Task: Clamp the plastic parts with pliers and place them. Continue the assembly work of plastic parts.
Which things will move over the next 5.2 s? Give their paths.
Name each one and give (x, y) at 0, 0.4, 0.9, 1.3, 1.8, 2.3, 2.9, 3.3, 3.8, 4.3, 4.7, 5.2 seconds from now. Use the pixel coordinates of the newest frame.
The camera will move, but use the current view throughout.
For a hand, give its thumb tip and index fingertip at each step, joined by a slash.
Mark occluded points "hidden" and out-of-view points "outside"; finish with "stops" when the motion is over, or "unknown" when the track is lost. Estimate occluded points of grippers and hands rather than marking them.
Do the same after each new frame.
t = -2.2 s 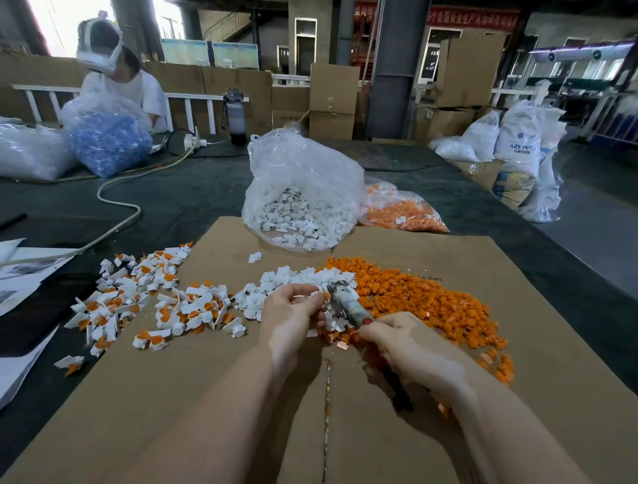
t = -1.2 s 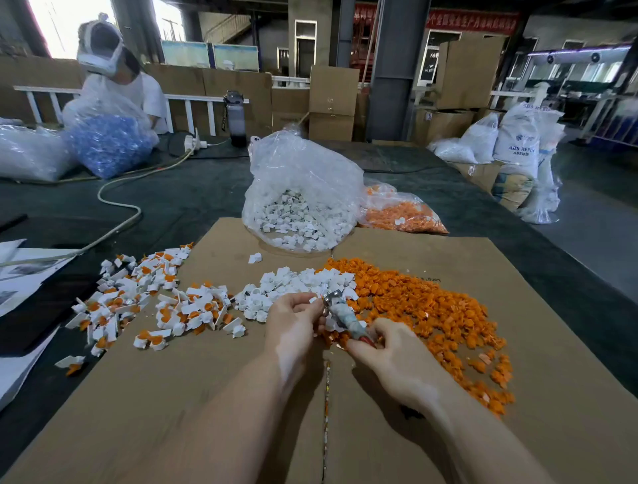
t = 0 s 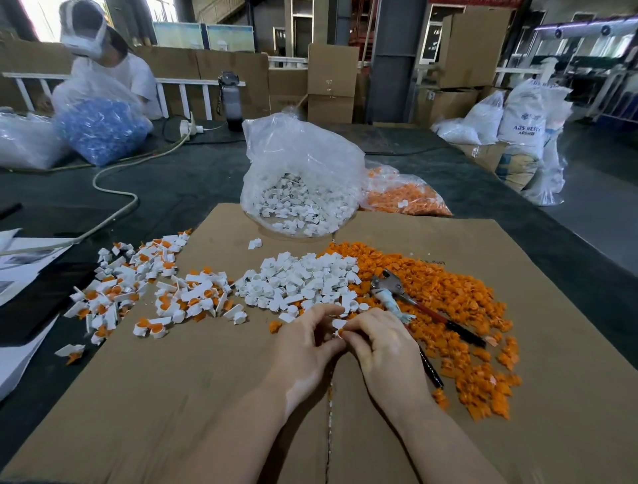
small white and orange plastic part: (339, 324) (304, 311) hidden hidden hidden hidden hidden hidden hidden hidden hidden hidden
small orange plastic part: hidden hidden hidden hidden hidden hidden hidden hidden (359, 318) (348, 325) stops
left hand: (348, 335)/(347, 309) (312, 306)/(317, 307) (222, 290)/(230, 282) (289, 298)/(295, 286) (337, 310)/(335, 295) (343, 318)/(347, 296) (343, 313)/(346, 295) (362, 319)/(356, 291) (341, 319)/(358, 300) (336, 325)/(339, 316) (339, 326)/(346, 318) (332, 325)/(339, 311)
right hand: (346, 334)/(346, 333) (348, 327)/(350, 326) (352, 332)/(353, 332) (363, 334)/(358, 325) (346, 336)/(354, 325) (348, 339)/(352, 330) (357, 339)/(356, 326) (371, 323)/(371, 309) (364, 320)/(366, 319) (353, 325)/(350, 316) (350, 331)/(353, 332) (349, 322)/(347, 317)

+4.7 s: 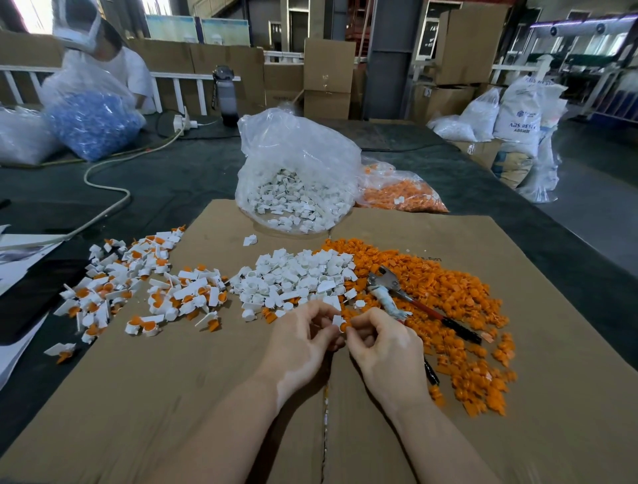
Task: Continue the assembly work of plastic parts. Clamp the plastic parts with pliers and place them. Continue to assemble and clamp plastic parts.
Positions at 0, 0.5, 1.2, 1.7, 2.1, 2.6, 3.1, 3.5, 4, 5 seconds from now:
pliers with red and black handles: (410, 309) (410, 309) (410, 309) (410, 309) (407, 311) (366, 303) (357, 310) (362, 315) (397, 309) (405, 314)
small white plastic part: (337, 320) (332, 316) (332, 319) (330, 312) (330, 308) (320, 279) (316, 279) (317, 282) (317, 309) (330, 319)
left hand: (335, 323)/(343, 315) (328, 322)/(336, 308) (330, 326)/(339, 312) (337, 318)/(334, 309) (335, 312)/(334, 303) (323, 284)/(320, 278) (312, 285)/(312, 281) (316, 288)/(316, 282) (320, 309)/(325, 299) (339, 331)/(340, 306)
right hand: (346, 328)/(349, 330) (346, 319)/(343, 314) (341, 326)/(334, 308) (357, 312)/(366, 292) (389, 313)/(415, 299) (356, 308)/(372, 331) (350, 323)/(356, 336) (348, 320)/(364, 327) (375, 304)/(400, 293) (349, 331)/(344, 320)

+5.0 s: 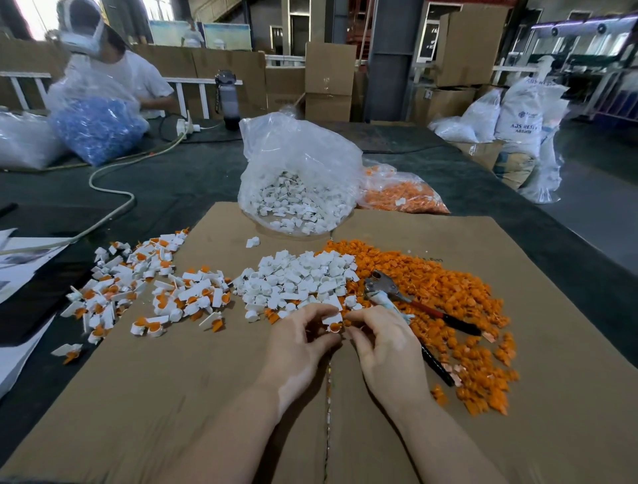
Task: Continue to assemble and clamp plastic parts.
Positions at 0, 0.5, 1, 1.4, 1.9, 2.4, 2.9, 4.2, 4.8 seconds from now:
left hand: (341, 331)/(341, 307) (344, 333)/(347, 315) (250, 292)/(255, 288) (235, 291)/(235, 282) (337, 320)/(334, 307) (322, 311)/(326, 300) (334, 299)/(339, 280) (335, 315)/(346, 301) (335, 318)/(342, 306)
right hand: (351, 331)/(346, 320) (344, 332)/(338, 327) (351, 330)/(347, 326) (355, 336)/(347, 331) (358, 339)/(350, 337) (330, 345)/(334, 327) (351, 341)/(347, 336) (359, 317)/(352, 309) (344, 320)/(352, 332)

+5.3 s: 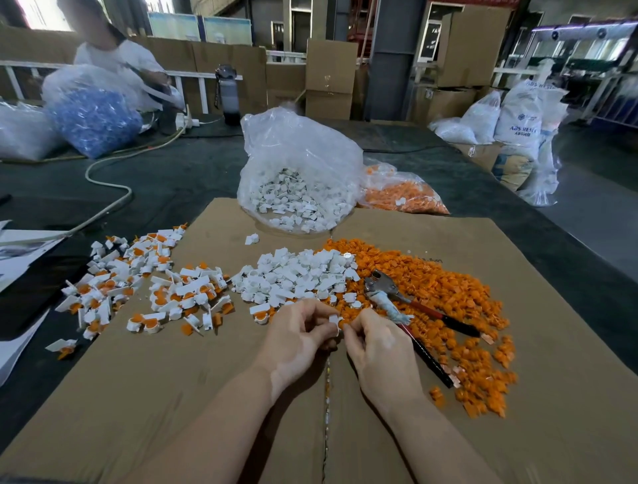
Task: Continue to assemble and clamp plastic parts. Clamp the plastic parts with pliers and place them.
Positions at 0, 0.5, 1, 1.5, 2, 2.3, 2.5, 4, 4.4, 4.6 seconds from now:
pliers with red and black handles: (407, 314) (407, 314) (407, 314) (407, 314) (406, 314) (408, 306) (387, 297) (398, 301) (404, 308) (406, 307)
small white plastic part: (334, 319) (332, 316) (330, 316) (332, 315) (327, 307) (326, 304) (320, 292) (320, 302) (324, 306) (327, 307)
left hand: (334, 325)/(341, 317) (333, 321)/(339, 313) (330, 320)/(339, 311) (335, 319)/(341, 311) (335, 311)/(334, 302) (333, 308)/(330, 301) (329, 296)/(328, 291) (317, 301)/(327, 291) (320, 303)/(328, 296) (322, 303)/(330, 297)
right hand: (342, 328)/(354, 340) (336, 325)/(345, 332) (339, 327)/(332, 304) (339, 324)/(333, 309) (400, 316)/(418, 297) (398, 307)/(420, 294) (375, 295)/(391, 304) (377, 297)/(406, 290) (379, 309)/(416, 293) (353, 317)/(353, 300)

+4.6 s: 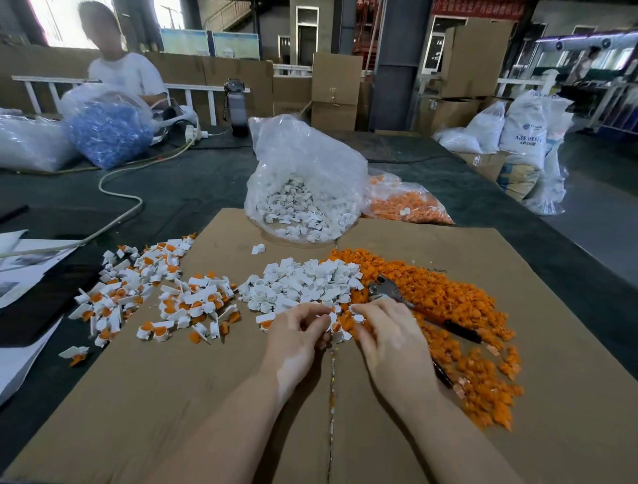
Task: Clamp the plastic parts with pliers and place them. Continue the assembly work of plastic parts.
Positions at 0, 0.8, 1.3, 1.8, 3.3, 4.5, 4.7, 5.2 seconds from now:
left hand: (327, 313)/(335, 307) (344, 335)/(345, 313) (239, 292)/(241, 286) (276, 308)/(272, 301) (350, 317)/(355, 304) (328, 316)/(340, 303) (333, 323)/(339, 314) (340, 321)/(345, 311)
right hand: (357, 327)/(357, 310) (345, 332)/(345, 332) (353, 333)/(352, 332) (360, 338)/(354, 330) (363, 325)/(359, 314) (346, 328)/(350, 333) (347, 328)/(355, 340) (349, 332)/(361, 345)

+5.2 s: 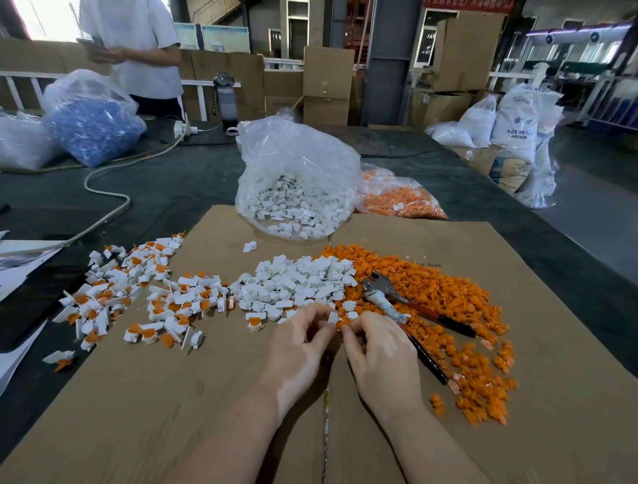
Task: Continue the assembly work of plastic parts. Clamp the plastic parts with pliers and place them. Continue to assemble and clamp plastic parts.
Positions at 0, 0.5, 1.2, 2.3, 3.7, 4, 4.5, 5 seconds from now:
pliers with red and black handles: (404, 313) (404, 313) (404, 313) (405, 309) (353, 319) (352, 321) (396, 309) (399, 310)
small white plastic part: (333, 317) (338, 325) (328, 320) (320, 307) (303, 287) (302, 288) (323, 313) (333, 318)
left hand: (334, 319)/(339, 309) (338, 330)/(345, 326) (329, 328)/(336, 313) (327, 309)/(329, 301) (305, 286)/(305, 282) (304, 287)/(304, 280) (317, 306)/(335, 301) (327, 328)/(343, 308)
right hand: (344, 329)/(355, 343) (345, 331)/(356, 346) (338, 328)/(332, 310) (394, 306)/(419, 299) (334, 314)/(348, 340) (330, 311)/(352, 334) (373, 309)/(404, 291) (340, 330)/(342, 331)

